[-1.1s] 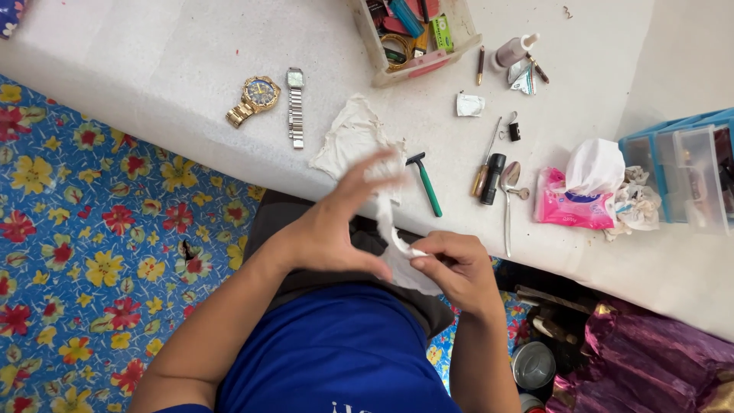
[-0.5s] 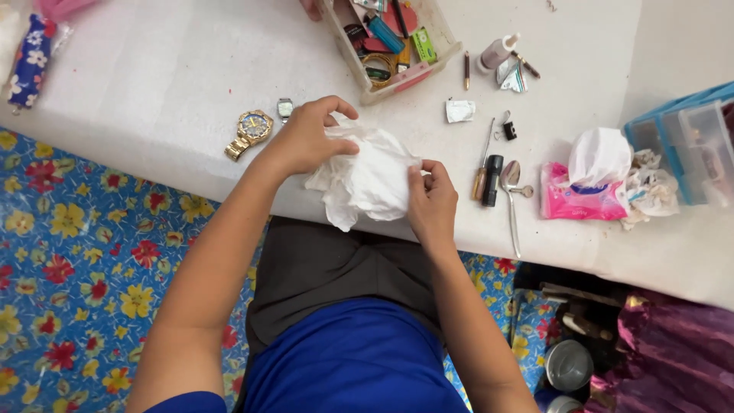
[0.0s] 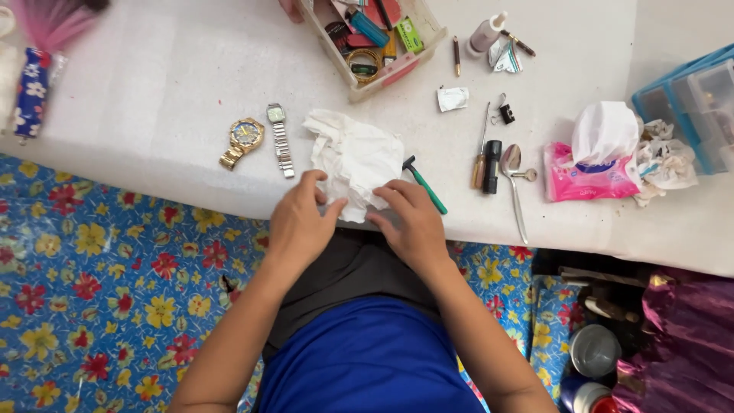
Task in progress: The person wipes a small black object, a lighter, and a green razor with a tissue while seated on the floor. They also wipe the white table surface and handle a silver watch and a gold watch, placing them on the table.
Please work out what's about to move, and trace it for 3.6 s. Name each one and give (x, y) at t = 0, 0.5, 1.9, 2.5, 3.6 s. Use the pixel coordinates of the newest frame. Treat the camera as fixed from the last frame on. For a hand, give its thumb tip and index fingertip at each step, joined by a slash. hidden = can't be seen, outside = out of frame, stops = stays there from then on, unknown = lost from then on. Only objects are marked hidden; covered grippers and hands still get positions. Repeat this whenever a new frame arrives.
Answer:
white wet wipe: (362, 166) (357, 175) (367, 197) (396, 213) (395, 238)
left hand: (343, 203)/(323, 179) (299, 156)/(296, 124) (344, 196)/(330, 163) (377, 280)/(386, 248) (371, 209)/(362, 244)
right hand: (372, 214)/(377, 190) (391, 208)/(383, 205) (398, 193)/(400, 177) (424, 188)/(440, 151) (409, 219)/(400, 200)

